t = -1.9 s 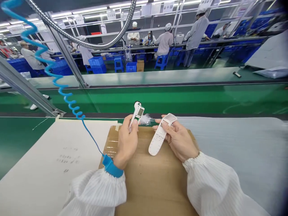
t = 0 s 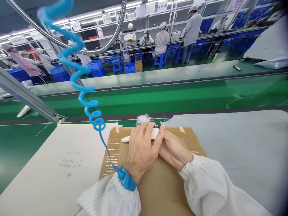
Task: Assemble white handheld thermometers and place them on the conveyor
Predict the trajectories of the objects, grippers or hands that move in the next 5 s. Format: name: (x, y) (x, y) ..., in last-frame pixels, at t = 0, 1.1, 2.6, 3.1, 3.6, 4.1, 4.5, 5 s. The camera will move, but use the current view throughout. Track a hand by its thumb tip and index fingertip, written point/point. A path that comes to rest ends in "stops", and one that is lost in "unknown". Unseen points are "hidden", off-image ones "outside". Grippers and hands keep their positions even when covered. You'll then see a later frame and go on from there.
white thermometer body with display and green circuit board: (144, 136) (145, 127) (99, 104) stops
white thermometer front cover with display window: (144, 137) (145, 125) (99, 103) stops
left hand: (162, 134)/(157, 126) (139, 122)/(140, 125) (145, 132)/(146, 127) stops
right hand: (155, 125)/(151, 127) (158, 122)/(152, 122) (154, 127)/(153, 124) (154, 127)/(153, 124) (154, 127)/(153, 124) (153, 129)/(153, 124) (152, 131)/(153, 124) (152, 132)/(153, 123)

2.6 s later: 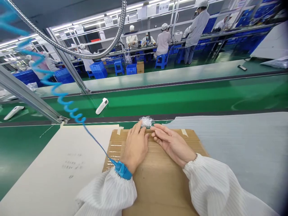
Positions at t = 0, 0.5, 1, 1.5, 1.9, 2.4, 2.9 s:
right hand: (155, 129)/(155, 126) (155, 129)/(155, 126) (155, 130)/(155, 126) (154, 132)/(154, 125) (154, 134)/(154, 126) stops

